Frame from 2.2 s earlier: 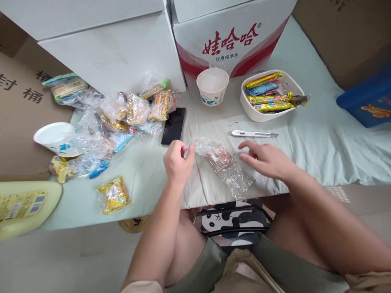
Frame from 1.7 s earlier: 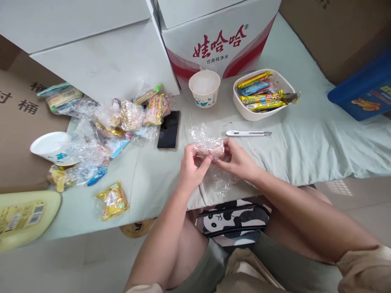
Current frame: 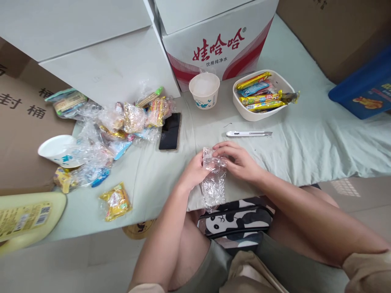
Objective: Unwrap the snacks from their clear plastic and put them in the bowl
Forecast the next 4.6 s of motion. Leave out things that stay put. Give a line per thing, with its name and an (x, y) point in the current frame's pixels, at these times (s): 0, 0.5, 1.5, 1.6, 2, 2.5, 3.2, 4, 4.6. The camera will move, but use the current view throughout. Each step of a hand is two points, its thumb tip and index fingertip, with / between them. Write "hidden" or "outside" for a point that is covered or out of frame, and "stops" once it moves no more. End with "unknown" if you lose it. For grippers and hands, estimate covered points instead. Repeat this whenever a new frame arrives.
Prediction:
beige snack packet: (213, 163) (213, 162) (213, 162) (213, 162) (213, 161) (214, 162) (215, 162) (208, 152) (199, 148)
clear plastic wrap: (213, 177) (213, 179) (212, 178) (212, 178) (213, 178) (213, 179) (215, 178) (214, 165) (208, 156)
left hand: (221, 163)/(217, 154) (217, 163)/(216, 160) (216, 163)/(216, 158) (217, 163)/(216, 157) (216, 163)/(216, 158) (215, 165)/(215, 161) (216, 169)/(215, 165) (210, 153)/(209, 145) (201, 146)/(196, 140)
right hand: (222, 159)/(213, 158) (219, 161)/(212, 159) (221, 161)/(213, 159) (221, 161)/(212, 158) (221, 161)/(212, 158) (221, 161)/(213, 160) (221, 163)/(216, 164) (220, 154)/(209, 152) (223, 158)/(214, 146)

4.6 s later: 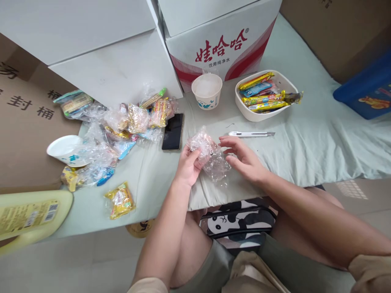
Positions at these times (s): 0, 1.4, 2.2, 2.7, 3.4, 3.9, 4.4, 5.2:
beige snack packet: (202, 148) (216, 160) (211, 152) (211, 151) (213, 153) stops
clear plastic wrap: (210, 156) (221, 165) (213, 152) (212, 152) (214, 155) (216, 153) (215, 158) (216, 160)
left hand: (203, 146)/(199, 140) (221, 158)/(219, 154) (215, 155)/(206, 146) (215, 154)/(206, 147) (217, 156)/(209, 148) (207, 161)/(209, 146) (208, 148)/(205, 142) (208, 146)/(207, 142)
right hand: (225, 158)/(217, 146) (223, 152)/(223, 156) (218, 156)/(215, 143) (215, 159)/(215, 146) (217, 157)/(218, 150) (223, 154)/(222, 143) (218, 157)/(217, 144) (216, 159)/(215, 143)

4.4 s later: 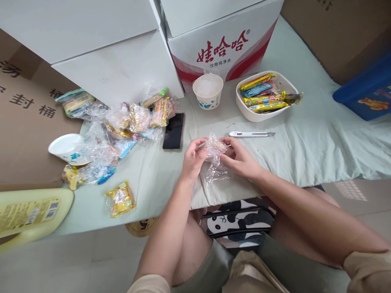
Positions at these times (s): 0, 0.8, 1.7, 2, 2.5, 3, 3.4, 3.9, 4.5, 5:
clear plastic wrap: (215, 157) (216, 160) (217, 158) (217, 157) (215, 158) (214, 154) (215, 153) (208, 151) (206, 144) (205, 142)
left hand: (209, 147)/(206, 141) (209, 145)/(207, 142) (209, 145)/(206, 149) (205, 144)/(203, 149) (204, 144)/(203, 149) (193, 141)/(193, 147) (205, 143)/(204, 147) (195, 138)/(201, 142) (207, 145)/(201, 138) (207, 144)/(204, 140)
right hand: (218, 156)/(218, 143) (217, 159)/(215, 142) (219, 154)/(217, 142) (219, 155)/(217, 143) (218, 157)/(215, 148) (219, 153)/(217, 141) (220, 150)/(218, 140) (215, 160)/(219, 141) (224, 147)/(226, 143) (217, 160)/(217, 153)

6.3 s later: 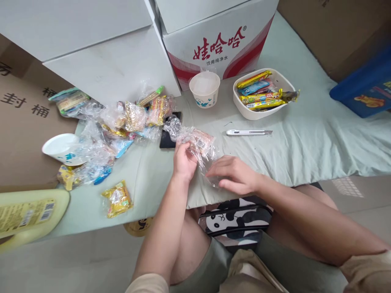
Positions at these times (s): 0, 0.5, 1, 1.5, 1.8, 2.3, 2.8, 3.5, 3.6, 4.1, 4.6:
beige snack packet: (200, 142) (216, 146) (225, 138) (220, 145) (231, 141) (240, 142) (270, 96) (264, 100) stops
clear plastic wrap: (197, 145) (210, 145) (206, 153) (205, 155) (204, 162) (179, 158) (200, 153) (207, 162) (204, 157) (212, 150) (218, 156)
left hand: (191, 143)/(187, 138) (211, 148)/(210, 140) (191, 138)/(188, 145) (185, 140)/(180, 148) (179, 142)/(177, 154) (142, 143)/(150, 152) (173, 140)/(171, 148) (174, 132)/(182, 152) (175, 130)/(184, 147) (187, 142)/(179, 135) (191, 139)/(191, 145)
right hand: (215, 185)/(205, 183) (213, 160)/(215, 137) (235, 136)/(212, 138) (226, 136)/(217, 139) (234, 134)/(223, 141) (235, 138)/(228, 146) (284, 97)/(274, 93) (215, 155)/(214, 136) (220, 145)/(220, 134) (238, 130)/(237, 123) (241, 138)/(240, 124)

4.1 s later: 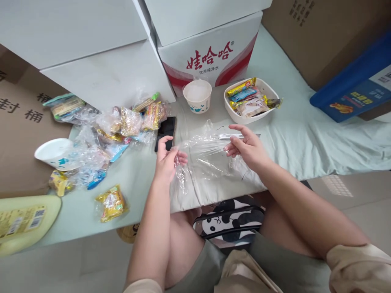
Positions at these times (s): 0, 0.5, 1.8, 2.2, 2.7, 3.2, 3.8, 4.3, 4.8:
clear plastic wrap: (205, 153) (207, 159) (221, 183) (230, 187) (229, 157) (223, 154) (225, 152) (221, 156) (219, 167)
left hand: (181, 146)/(173, 140) (185, 143)/(185, 149) (208, 151)/(200, 159) (221, 155)/(214, 151) (210, 136)/(231, 148) unknown
right hand: (227, 135)/(227, 128) (231, 142)/(230, 129) (241, 166)/(233, 152) (238, 173)/(243, 178) (249, 142)/(246, 147) (243, 143)/(243, 148) (241, 147)/(241, 143) (240, 148)/(241, 156) (238, 160)/(226, 150)

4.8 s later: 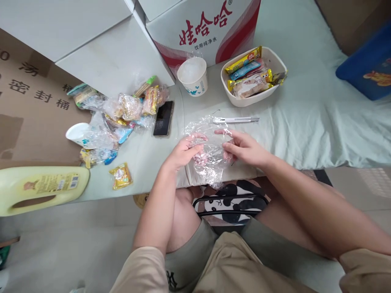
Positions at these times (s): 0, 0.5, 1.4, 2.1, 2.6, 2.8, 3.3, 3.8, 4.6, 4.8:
clear plastic wrap: (209, 152) (212, 154) (209, 144) (192, 67) (188, 70) stops
yellow and red snack in clear wrap: (151, 100) (151, 100) (151, 100) (151, 100) (151, 100) (151, 100) (144, 93) (189, 126) (205, 133) (203, 138)
white utility knife: (236, 120) (236, 120) (236, 120) (236, 120) (236, 120) (236, 120) (236, 120) (228, 121) (227, 118) (243, 109)
left hand: (206, 145)/(206, 140) (199, 142)/(198, 150) (211, 147)/(206, 136) (191, 68)/(190, 64) unknown
right hand: (219, 145)/(212, 136) (229, 137)/(228, 146) (216, 142)/(212, 134) (212, 132)/(204, 122) (213, 132)/(206, 128) (216, 135)/(209, 133) (201, 142)/(196, 141) (235, 127)/(232, 121) (210, 127)/(216, 122) (225, 121)/(229, 116)

